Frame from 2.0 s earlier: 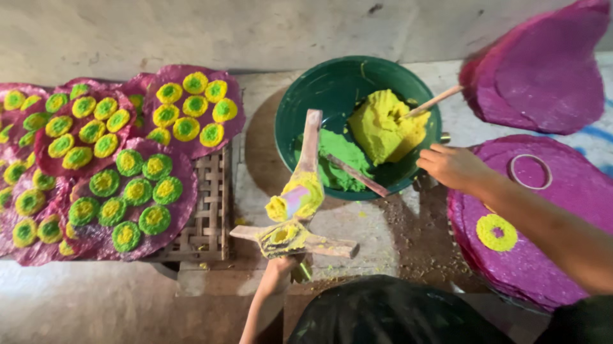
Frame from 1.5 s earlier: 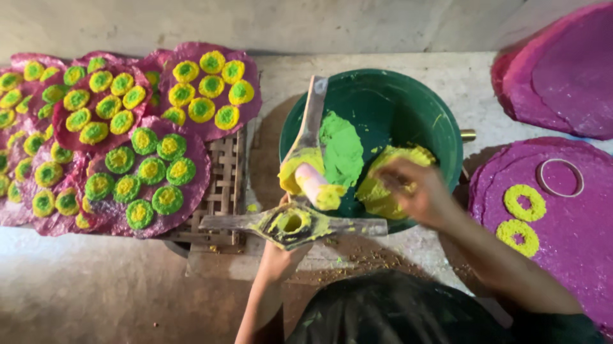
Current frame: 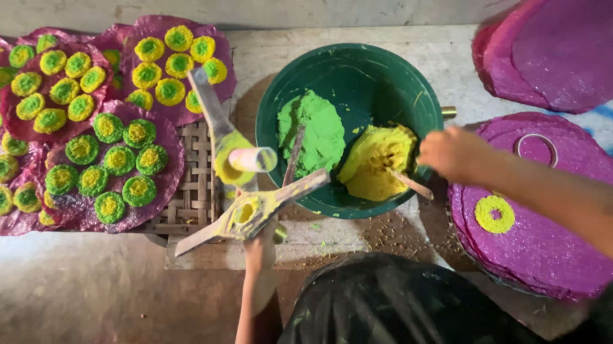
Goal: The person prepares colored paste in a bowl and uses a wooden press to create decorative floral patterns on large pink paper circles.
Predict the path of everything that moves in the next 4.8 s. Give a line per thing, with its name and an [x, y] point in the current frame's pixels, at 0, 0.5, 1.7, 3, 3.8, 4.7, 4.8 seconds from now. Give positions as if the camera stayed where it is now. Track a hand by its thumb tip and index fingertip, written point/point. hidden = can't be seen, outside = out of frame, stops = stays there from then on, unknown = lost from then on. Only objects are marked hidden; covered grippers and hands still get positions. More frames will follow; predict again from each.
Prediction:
wooden press base with brass barrel: [247, 213] [251, 200] [275, 201] [272, 194] [271, 196] [270, 188] [269, 190]
wooden press handle with plunger: [233, 158] [234, 140] [255, 147] [256, 141] stops
light wooden spatula with yellow paste: [410, 183] [373, 202] [338, 128] [338, 128] [338, 128] [386, 128] [382, 130]
lump of yellow paste: [377, 162] [377, 162] [372, 171] [369, 166] [363, 175] [356, 189] [355, 185]
left hand: [274, 215]/[244, 184] [279, 200]/[266, 182] [299, 190]/[264, 175] [298, 181]/[275, 169] [298, 186]/[280, 171] [295, 180]/[268, 163] [293, 180]/[270, 163]
right hand: [432, 165]/[425, 167] [389, 228]/[364, 226] [342, 223]/[327, 213] [321, 197]/[303, 182] [382, 203]/[359, 211] [372, 168]/[371, 164] [386, 169]/[381, 169]

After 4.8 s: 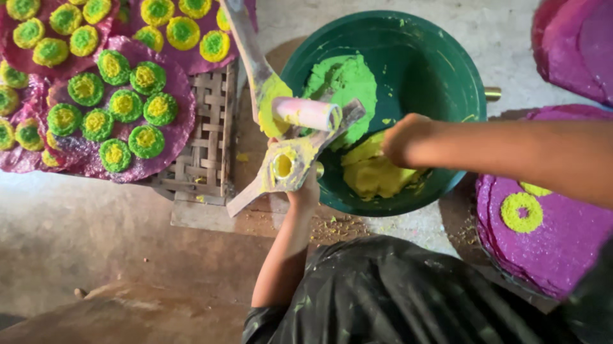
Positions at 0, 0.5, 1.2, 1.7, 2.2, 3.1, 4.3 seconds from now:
wooden press base with brass barrel: [284, 164] [280, 164] [281, 159] [292, 147] [366, 153] [328, 146] [331, 111]
wooden press handle with plunger: [274, 105] [262, 104] [265, 101] [285, 85] [399, 115] [356, 104] [352, 33]
light wooden spatula with yellow paste: [419, 112] [395, 129] [417, 168] [432, 194] [404, 160] [409, 155] [409, 94]
lump of yellow paste: [376, 168] [386, 162] [378, 158] [390, 156] stops
left hand: [312, 156]/[289, 136] [309, 157]/[303, 143] [310, 148]/[284, 131] [318, 137]/[282, 107] [374, 174]/[373, 138] [348, 155]/[340, 119] [356, 111]/[341, 70]
right hand: [413, 155]/[407, 153] [413, 131]/[414, 130] [391, 170]/[392, 168] [460, 201]/[443, 189] [430, 164]/[419, 155] [485, 172]/[465, 155] [453, 139]/[440, 120]

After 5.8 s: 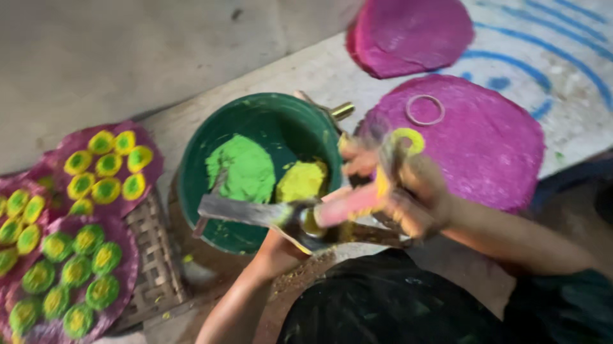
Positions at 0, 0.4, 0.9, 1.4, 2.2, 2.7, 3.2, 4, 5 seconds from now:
wooden press base with brass barrel: [305, 220] [384, 216] [542, 139] [585, 139] [541, 144] [445, 186] [414, 165] [406, 160] [488, 107]
wooden press handle with plunger: [385, 182] [432, 211] [587, 136] outside [591, 148] [474, 162] [429, 146] [424, 146] [516, 97]
thin pale ring mold: [424, 110] [424, 110] [424, 110] [424, 110] [417, 167] [417, 175] [417, 175] [417, 175] [408, 141]
stack of pink circles with yellow rosettes: [452, 145] [452, 145] [448, 151] [442, 152] [441, 147] stops
left hand: [331, 236]/[330, 206] [397, 231]/[407, 218] [407, 116]/[398, 98] [379, 178]/[362, 172] [423, 190]/[395, 151] [381, 128]/[418, 97] [344, 135]/[354, 132] [344, 131]/[357, 131] [416, 163]/[390, 121]
right hand: [384, 211]/[391, 161] [424, 240]/[418, 208] [579, 198]/[534, 167] [599, 196]/[579, 168] [557, 195]/[537, 173] [505, 179]/[480, 208] [456, 149]/[477, 177] [448, 153]/[459, 173] [554, 105]/[497, 131]

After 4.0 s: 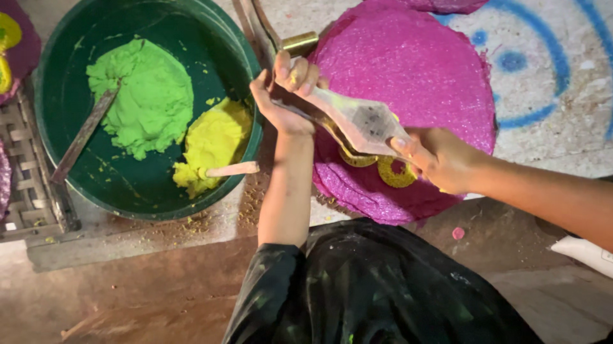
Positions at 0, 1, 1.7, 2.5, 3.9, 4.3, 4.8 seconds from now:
wooden press base with brass barrel: [340, 137] [477, 81] [330, 109] [326, 88] [442, 187] outside [163, 234]
wooden press handle with plunger: [369, 122] [521, 77] [351, 83] [346, 74] [484, 187] outside [311, 199]
thin pale ring mold: [358, 148] [356, 101] [383, 40] stops
left hand: [263, 75]/[282, 79] [363, 132]/[343, 65] [229, 47]/[256, 41] [242, 36]/[266, 40] [458, 211]/[463, 187] [418, 343]/[442, 321] [187, 273]/[202, 242]
right hand: [395, 140]/[405, 163] [562, 114]/[477, 115] [383, 90]/[400, 126] [372, 83]/[377, 88] [507, 250]/[513, 230] outside [370, 180]/[371, 148]

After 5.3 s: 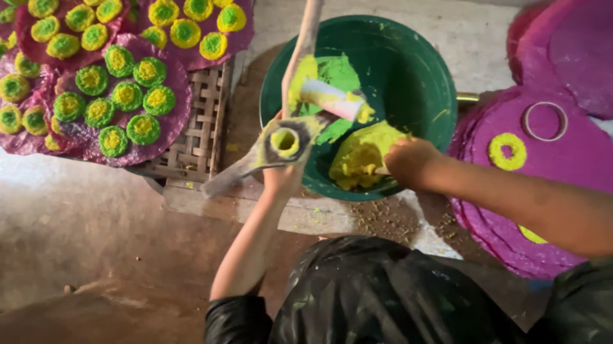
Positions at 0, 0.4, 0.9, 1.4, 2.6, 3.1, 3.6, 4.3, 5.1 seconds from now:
wooden press base with brass barrel: [284, 143] [289, 146] [287, 148] [306, 141] [313, 142] [300, 121] [284, 111] [318, 112] [413, 203]
wooden press handle with plunger: [299, 84] [302, 88] [299, 89] [324, 85] [363, 107] [353, 70] [313, 57] [334, 47] [582, 207]
light wooden spatula with yellow paste: [383, 170] [393, 142] [404, 155] [416, 169] [382, 156] [349, 125] [372, 115] [359, 143] [408, 156]
lump of yellow paste: [366, 156] [362, 155] [353, 166] [364, 167] stops
left hand: [309, 140]/[291, 115] [313, 138]/[299, 118] [311, 139]/[293, 114] [319, 152]/[310, 114] [340, 149]/[334, 128] [331, 125]/[322, 101] [312, 110]/[296, 82] [329, 116]/[295, 59] [424, 227]/[432, 188]
right hand: [395, 172]/[400, 168] [410, 147]/[413, 146] [367, 163]/[370, 164] [446, 178]/[433, 176] [435, 180]/[419, 158] [394, 145]/[378, 116] [417, 148]/[406, 126] [373, 165]/[370, 144] [604, 210]/outside

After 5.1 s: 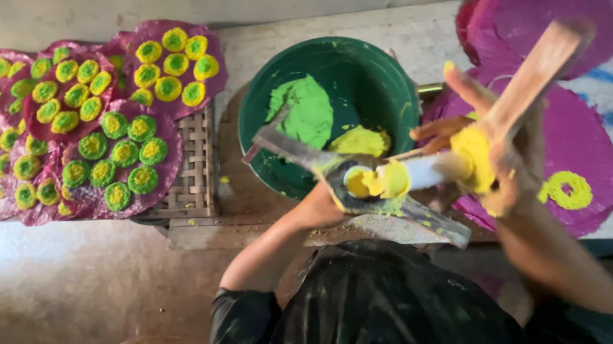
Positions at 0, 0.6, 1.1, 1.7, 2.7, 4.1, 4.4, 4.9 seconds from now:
wooden press base with brass barrel: [364, 186] [540, 190] outside outside [578, 154] [488, 129] [483, 145] [605, 131]
wooden press handle with plunger: [479, 153] [605, 181] outside outside outside [519, 122] [508, 132] outside
light wooden spatula with yellow paste: [367, 147] [404, 150] stops
thin pale ring mold: [505, 86] [505, 86] [505, 86] [505, 86] [480, 154] [478, 151] [478, 151] [487, 150]
stack of pink circles with yellow rosettes: [536, 153] [536, 153] [477, 135] [498, 152] [537, 140] stops
left hand: [378, 207]/[380, 169] [534, 217]/[551, 187] [425, 88]/[418, 85] [459, 192]/[424, 184] [482, 151]/[467, 122] [436, 79]/[454, 79] [428, 89]/[445, 86] [482, 177]/[476, 124]
right hand: [496, 151]/[521, 66] outside/[608, 150] outside outside outside/[575, 190] [546, 133]/[537, 160] [535, 143]/[530, 175] outside/[604, 160]

